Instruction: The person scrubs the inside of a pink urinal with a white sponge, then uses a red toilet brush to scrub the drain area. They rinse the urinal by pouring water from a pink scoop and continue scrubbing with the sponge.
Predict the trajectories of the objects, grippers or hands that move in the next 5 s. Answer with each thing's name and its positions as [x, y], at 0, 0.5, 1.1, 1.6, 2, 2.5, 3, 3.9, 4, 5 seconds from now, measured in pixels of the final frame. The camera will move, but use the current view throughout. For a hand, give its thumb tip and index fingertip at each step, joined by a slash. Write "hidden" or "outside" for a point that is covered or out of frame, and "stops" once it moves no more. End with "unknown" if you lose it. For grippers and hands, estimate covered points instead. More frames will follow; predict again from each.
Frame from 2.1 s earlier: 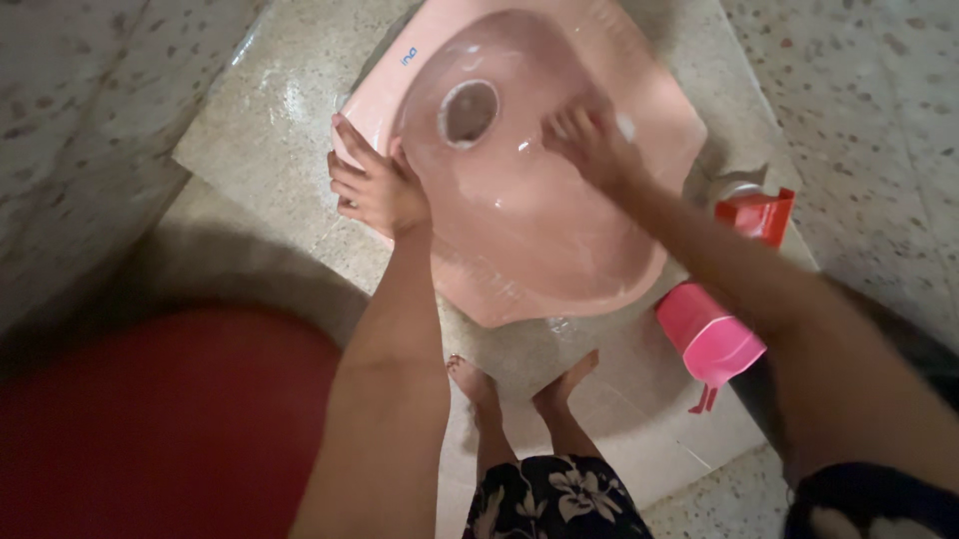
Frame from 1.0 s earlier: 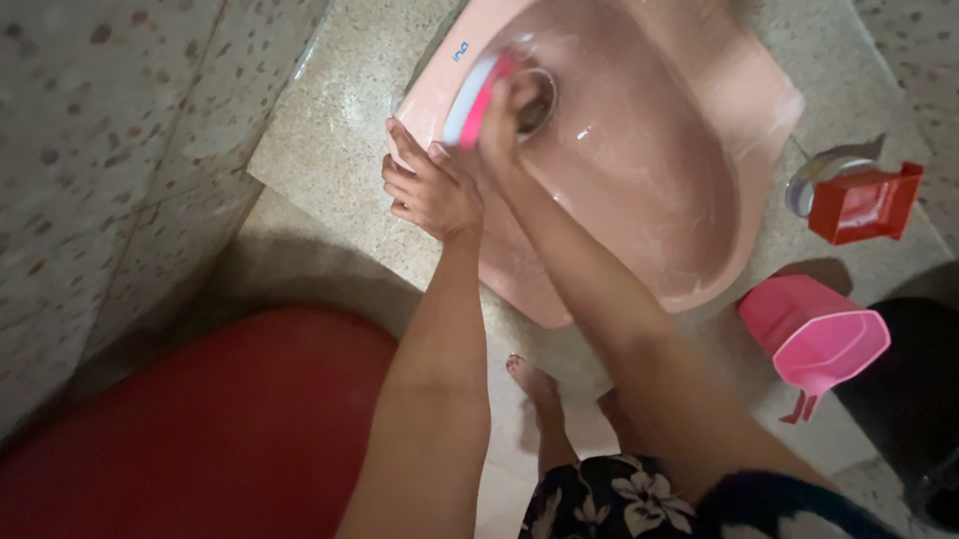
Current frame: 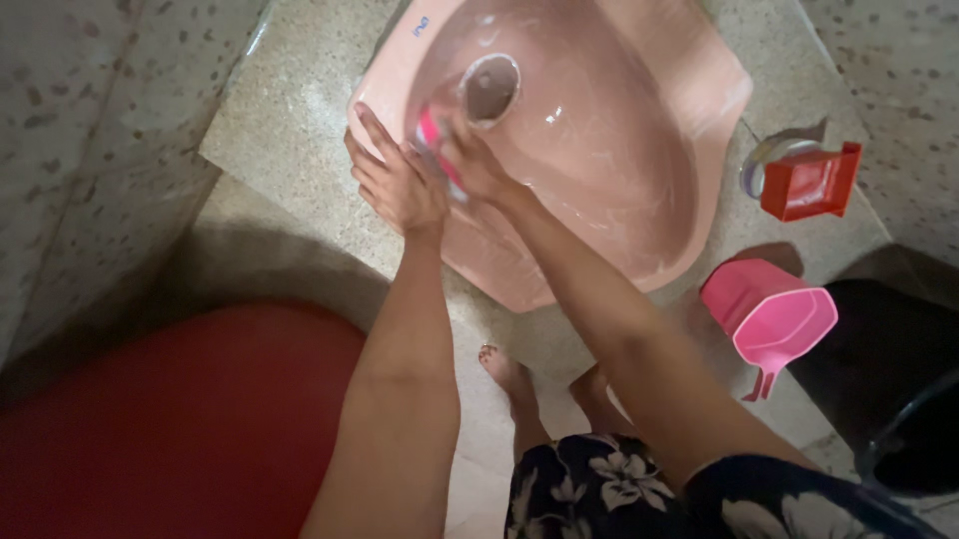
pink and white hand scrub brush: [441, 147] [467, 127] [467, 60] [443, 140] [482, 30] [454, 129] [576, 28] [526, 136] [565, 81] [506, 190]
left hand: [408, 142]/[356, 109] [414, 140]/[356, 105] [415, 134]/[369, 106] [415, 132]/[365, 106] [417, 132]/[369, 106] [421, 136]/[372, 105] [440, 135]/[379, 91] [442, 136]/[383, 95] [444, 141]/[386, 102] [424, 160]/[381, 131]
right hand: [446, 136]/[444, 100] [447, 129]/[461, 108] [470, 61]/[507, 33] [445, 113]/[462, 85] [486, 31]/[530, 6] [446, 141]/[463, 101] [550, 99]/[522, 77] [505, 148]/[522, 102] [545, 103]/[544, 61] [495, 200]/[509, 161]

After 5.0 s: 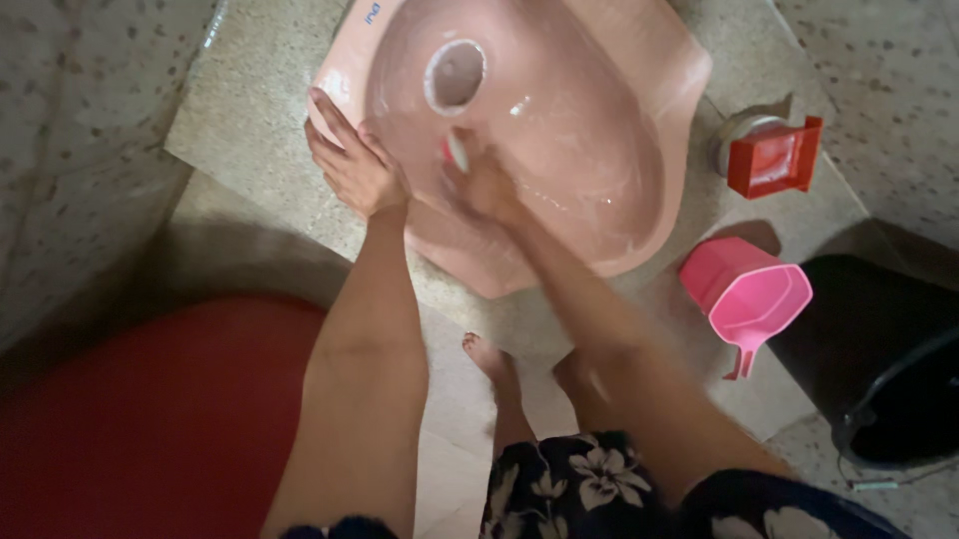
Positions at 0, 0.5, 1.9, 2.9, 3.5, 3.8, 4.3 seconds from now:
pink and white hand scrub brush: [457, 157] [596, 216] [564, 240] [541, 277] [607, 227] [646, 199] [660, 94]
left hand: [363, 125]/[315, 96] [383, 147]/[342, 117] [404, 206]/[359, 177] [451, 217]/[412, 181] [435, 211]/[394, 182] [441, 205]/[400, 175] [446, 202]/[405, 167]
right hand: [446, 166]/[458, 128] [571, 224]/[570, 197] [543, 248]/[541, 215] [520, 292]/[525, 260] unknown

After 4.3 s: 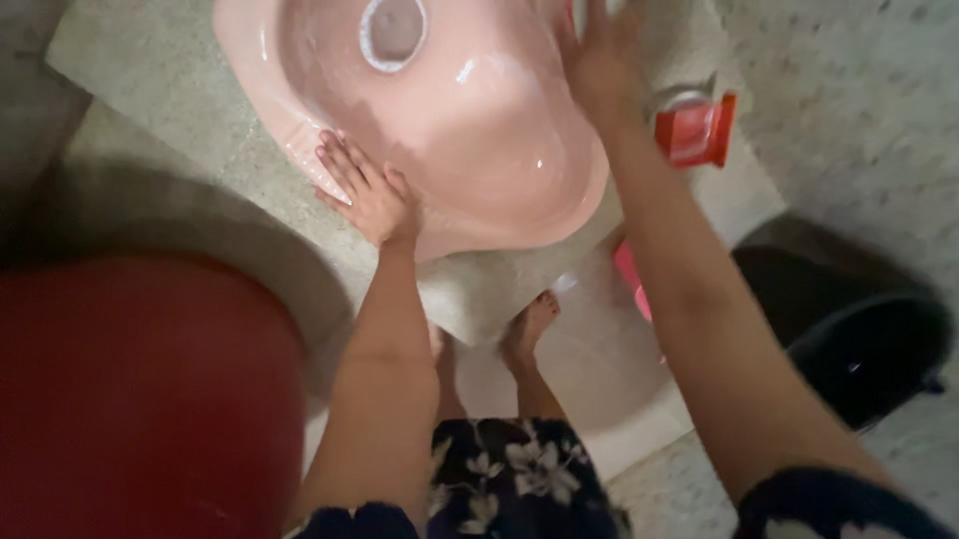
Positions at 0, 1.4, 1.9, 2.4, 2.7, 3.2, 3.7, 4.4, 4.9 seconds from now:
pink and white hand scrub brush: [587, 21] outside outside outside outside outside [445, 147] [408, 58] [295, 49]
left hand: [390, 168]/[339, 135] [380, 154]/[312, 135] [310, 110]/[238, 92] [269, 95]/[190, 82] [256, 94]/[178, 78] [254, 91]/[180, 77] [252, 93]/[184, 78] [246, 95]/[178, 80] [246, 97]/[191, 72]
right hand: [562, 27]/outside outside outside unknown

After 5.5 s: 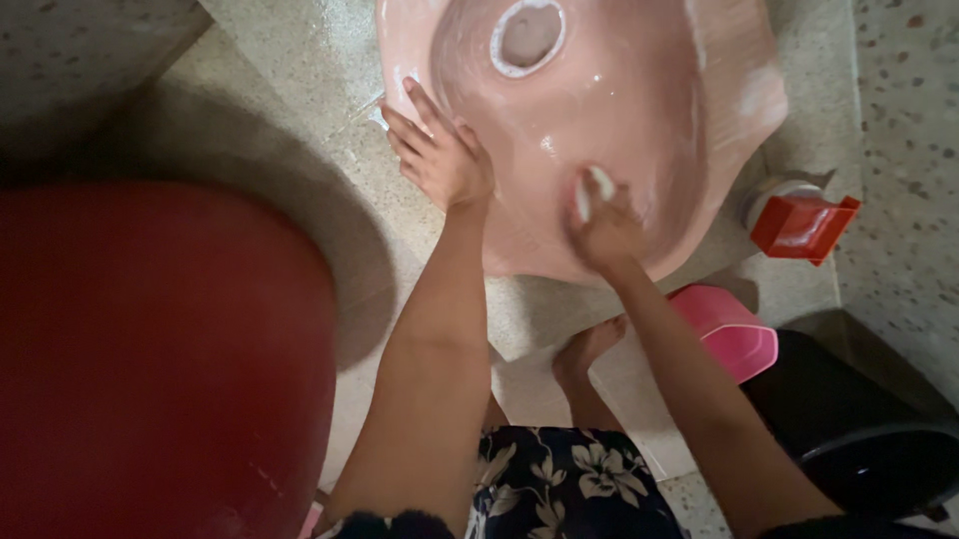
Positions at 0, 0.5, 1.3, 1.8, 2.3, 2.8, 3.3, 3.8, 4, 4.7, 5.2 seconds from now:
pink and white hand scrub brush: [595, 196] [469, 67] [577, 121] [585, 211] [592, 61] [536, 208] [644, 85] [666, 168] [640, 227] [637, 44] [598, 66]
right hand: [562, 202]/[584, 165] [458, 45]/[483, 19] [544, 142]/[565, 98] [568, 224]/[575, 181] [577, 97]/[573, 55] [529, 223]/[546, 185] [651, 127]/[615, 104] [675, 182]/[635, 164] [650, 239]/[622, 219] [632, 61]/[600, 37] [584, 103]/[590, 60]

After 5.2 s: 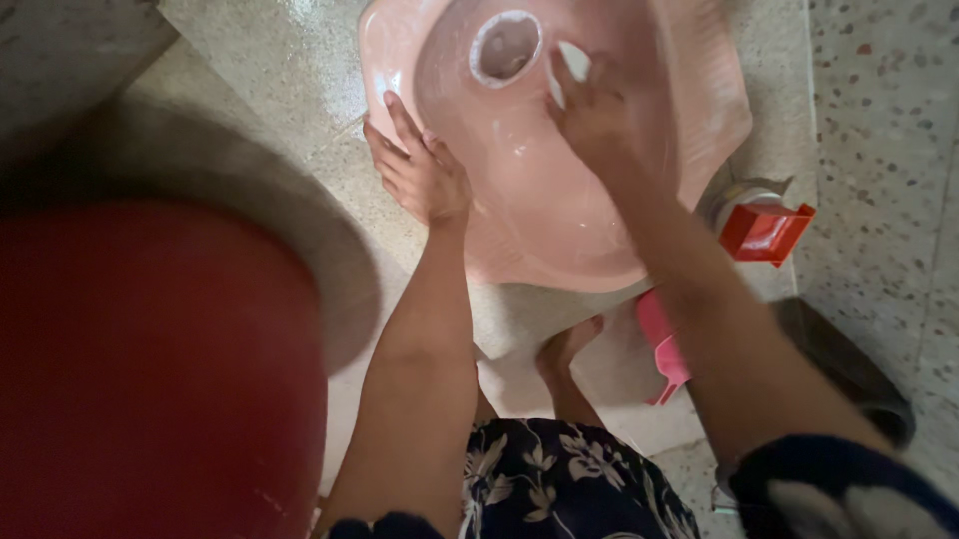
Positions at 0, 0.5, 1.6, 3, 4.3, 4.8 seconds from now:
pink and white hand scrub brush: [569, 73] [480, 150] outside [442, 92] [596, 207] [638, 190]
left hand: [426, 132]/[386, 98] [413, 124]/[381, 93] [408, 116]/[360, 103] [412, 111]/[361, 101] [468, 201]/[415, 175] [622, 233]/[612, 180]
right hand: [556, 110]/[562, 67] [479, 155]/[485, 104] outside [437, 93]/[444, 48] [607, 231]/[651, 209] [664, 221]/[710, 217]

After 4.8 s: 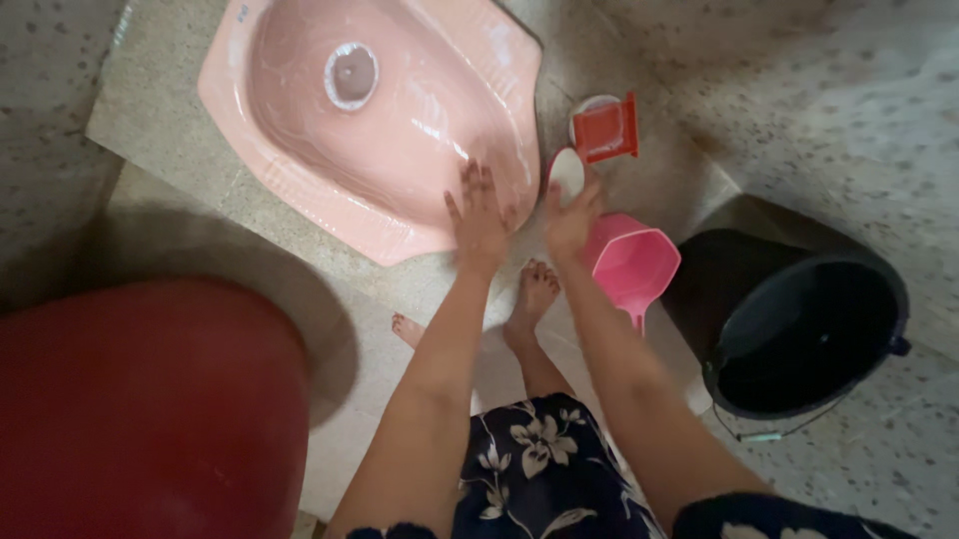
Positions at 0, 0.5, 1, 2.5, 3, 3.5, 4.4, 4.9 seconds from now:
pink and white hand scrub brush: [565, 177] [557, 129] stops
red toilet brush with green handle: hidden hidden outside outside outside [633, 145] [639, 169] [608, 154]
left hand: [509, 207]/[481, 166] [446, 9]/outside outside outside [512, 22]/[518, 34] [585, 171]/[575, 159] [593, 188]/[559, 153] [585, 184]/[548, 151]
right hand: [551, 187]/[590, 171] [453, 10]/outside outside outside [516, 95]/[536, 69] [639, 216]/[645, 214] [657, 206]/[656, 210] [617, 172]/[618, 169]

